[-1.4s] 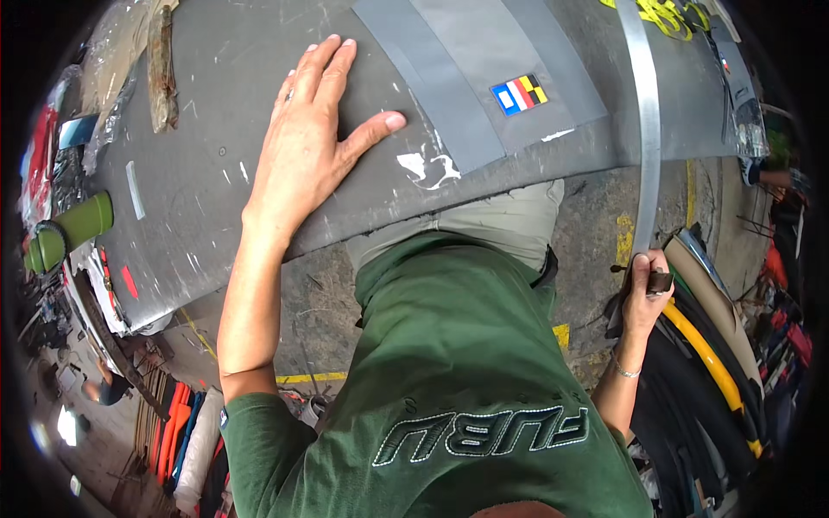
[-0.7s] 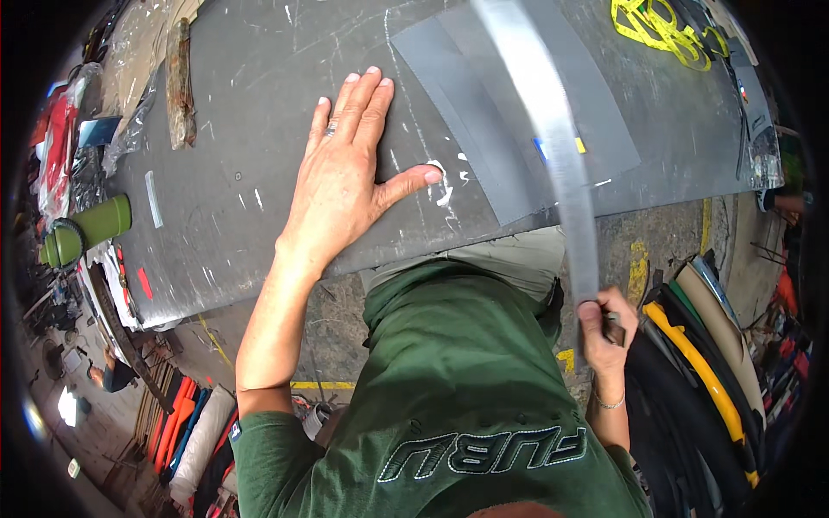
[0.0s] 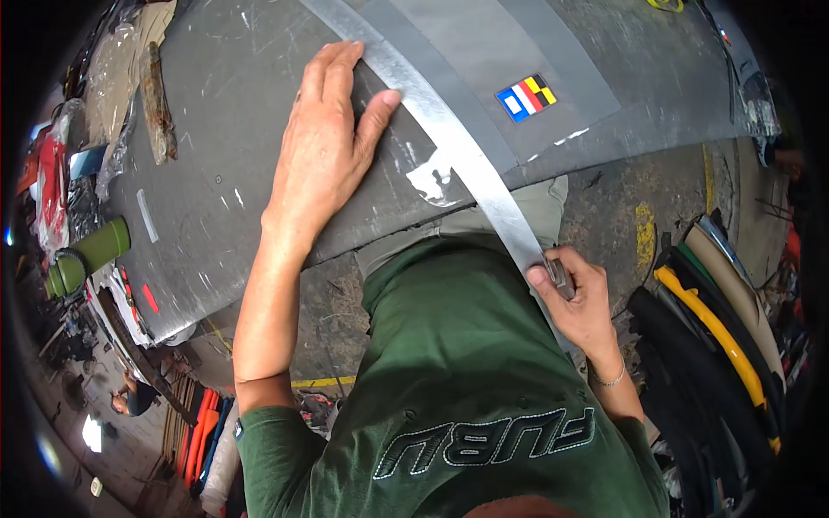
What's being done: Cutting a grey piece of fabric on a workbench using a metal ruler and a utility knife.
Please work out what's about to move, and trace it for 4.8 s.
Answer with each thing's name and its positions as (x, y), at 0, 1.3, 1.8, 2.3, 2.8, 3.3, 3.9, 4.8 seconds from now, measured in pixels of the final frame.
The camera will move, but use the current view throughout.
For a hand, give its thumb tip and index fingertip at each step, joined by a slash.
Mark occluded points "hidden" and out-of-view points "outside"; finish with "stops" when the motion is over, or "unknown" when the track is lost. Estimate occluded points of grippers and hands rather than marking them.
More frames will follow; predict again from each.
long metal ruler: (447, 136) (451, 140) (453, 143) (454, 142) (454, 144) (426, 147) (457, 143) (459, 145)
utility knife: (558, 276) (552, 208) (550, 198) (547, 199) (543, 206) (469, 276) (551, 202) (553, 200)
left hand: (401, 97)/(360, 50) (432, 123)/(370, 50) unknown
right hand: (533, 273)/(548, 267) (509, 208)/(507, 212) (509, 205)/(507, 207) (508, 206)/(509, 209) (500, 213)/(503, 209) (493, 257)/(493, 229) (510, 204)/(513, 206) (511, 204)/(515, 209)

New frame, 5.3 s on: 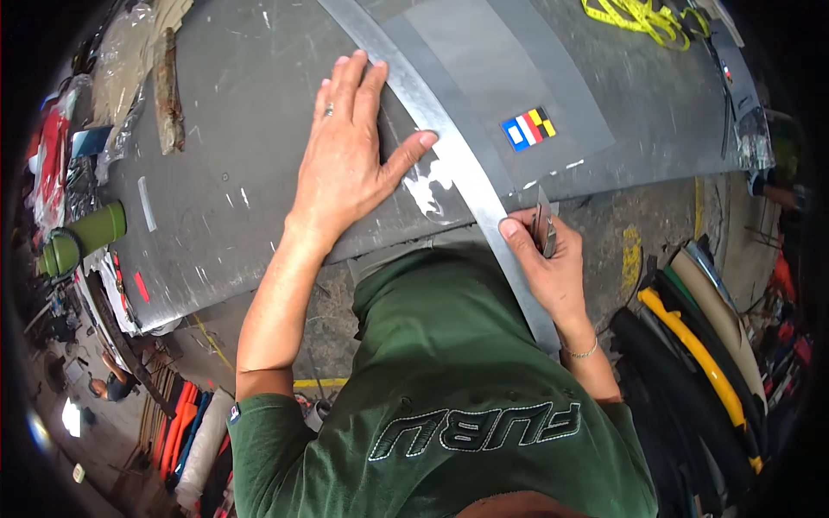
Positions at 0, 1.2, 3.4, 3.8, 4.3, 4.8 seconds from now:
long metal ruler: (453, 148) (449, 142) (471, 180) (467, 179) (465, 174) (463, 156)
utility knife: (544, 225) (546, 234) (537, 186) (537, 186) (540, 184) (583, 219)
right hand: (507, 225)/(511, 229) (510, 230)/(513, 233) (499, 204)/(490, 199) (500, 204)/(493, 201) (499, 203)/(493, 198) (561, 232)/(589, 185)

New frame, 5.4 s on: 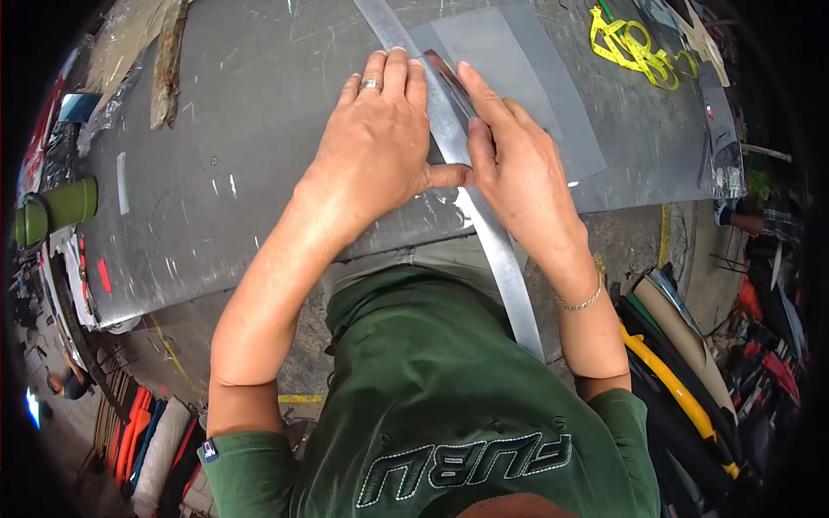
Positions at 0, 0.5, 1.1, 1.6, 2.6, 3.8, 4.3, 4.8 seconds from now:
long metal ruler: (460, 162) (459, 157) (459, 155) (451, 151) (461, 157) (479, 186) (479, 187) (480, 195)
utility knife: (456, 91) (456, 93) (454, 92) (452, 92) (458, 97) (515, 207) (516, 209) (642, 180)
left hand: (454, 170)/(416, 62) (452, 172)/(417, 65) (448, 170)/(418, 65) (473, 168)/(425, 57) (473, 170)/(421, 60) (467, 168)/(423, 63) (465, 170)/(412, 59) (452, 166)/(413, 62)
right hand: (485, 126)/(472, 69) (489, 130)/(470, 73) (485, 139)/(470, 75) (484, 132)/(463, 73) (487, 134)/(461, 75) (538, 259)/(529, 188) (537, 254)/(536, 189) (674, 224)/(687, 198)

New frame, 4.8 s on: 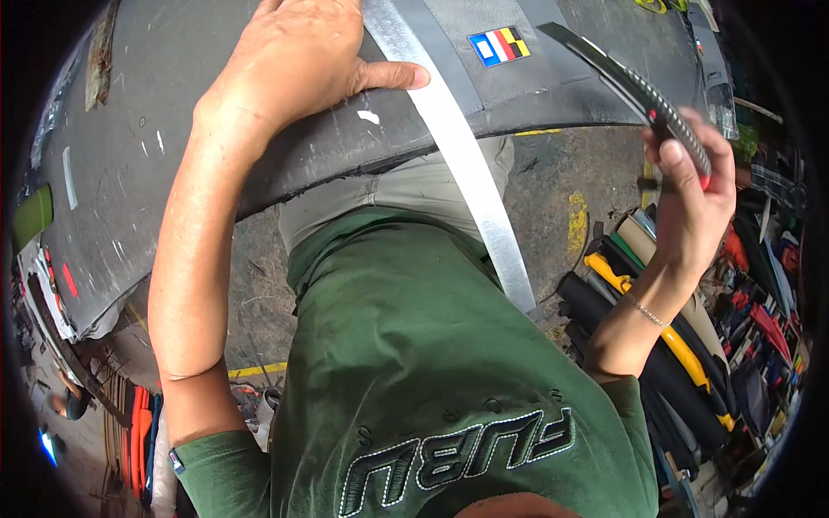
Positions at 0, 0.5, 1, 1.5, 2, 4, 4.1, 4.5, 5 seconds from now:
long metal ruler: (439, 106) (434, 105) (438, 110) (435, 110) (438, 111) (435, 106) (426, 101) (427, 76) (414, 45)
utility knife: (635, 91) (535, 22) (439, 24) (435, 30) (439, 33) (481, 7) outside (632, 128) (498, 200)
left hand: (402, 77)/outside (411, 77)/outside (424, 81)/outside (420, 82)/outside (423, 81)/outside (422, 57)/outside (413, 90)/outside (426, 80)/outside (354, 48)/outside

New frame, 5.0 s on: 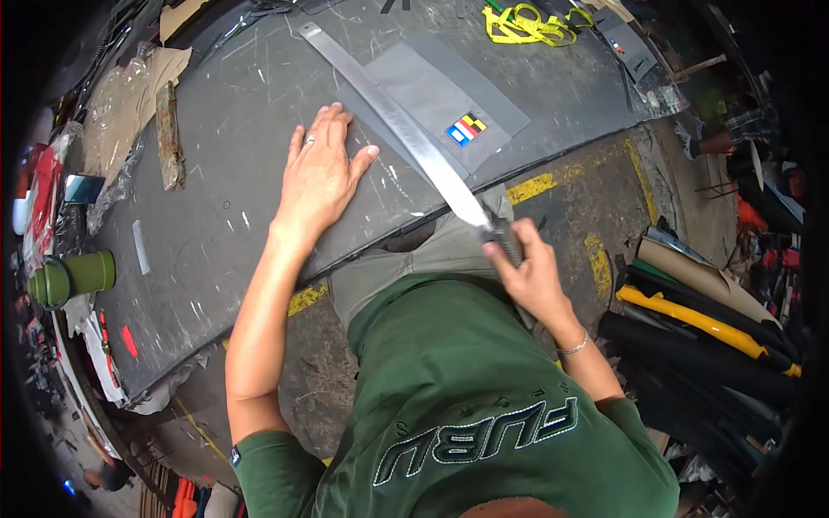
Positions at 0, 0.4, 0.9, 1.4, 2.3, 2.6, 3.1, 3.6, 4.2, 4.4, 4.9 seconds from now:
long metal ruler: (417, 142) (499, 127) (488, 153) (415, 158) (412, 156) (411, 155) (413, 156) (418, 167) (421, 166) (420, 173) (421, 164)
utility knife: (505, 242) (569, 240) (554, 234) (498, 255) (506, 206) stops
grey fabric piece with flag patch: (437, 101) (408, 108) (423, 98) (442, 93) stops
left hand: (379, 151)/(347, 116) (366, 162)/(362, 114) (402, 158)/(380, 111) (390, 132)/(356, 84) (391, 139)/(354, 85) (389, 143)/(359, 85) (391, 144)/(363, 83) (398, 155)/(358, 85) (397, 153)/(367, 79) unknown
right hand: (494, 249)/(509, 239) (561, 238)/(566, 219) (532, 234)/(531, 211) (485, 259)/(482, 223) (471, 222)/(476, 223) (472, 224)/(477, 222) (471, 225)/(478, 224) (467, 228)/(474, 223) (470, 225)/(474, 224) stops

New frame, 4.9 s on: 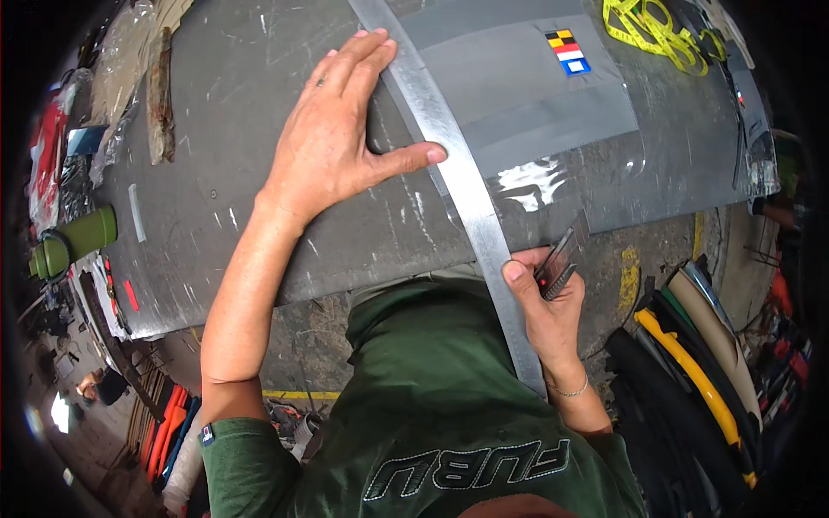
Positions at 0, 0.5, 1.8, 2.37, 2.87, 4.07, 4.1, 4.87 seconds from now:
long metal ruler: (462, 177) (460, 174) (462, 172) (467, 184) (474, 203) stops
utility knife: (560, 262) (561, 263) (560, 254) (558, 257) (557, 257) (506, 203) (506, 203) (511, 197)
left hand: (433, 156)/(401, 44) (433, 157)/(400, 43) (434, 137)/(383, 46) (456, 154)/(417, 68) (477, 163)/(430, 50) (468, 164)/(417, 56) (467, 164)/(415, 57) (462, 158)/(423, 59)
right hand: (510, 267)/(515, 266) (510, 267)/(517, 265) (511, 260)/(515, 260) (511, 263)/(516, 259) (514, 272)/(534, 253) (534, 266)/(521, 188) (534, 265)/(521, 188) (551, 255)/(519, 177)

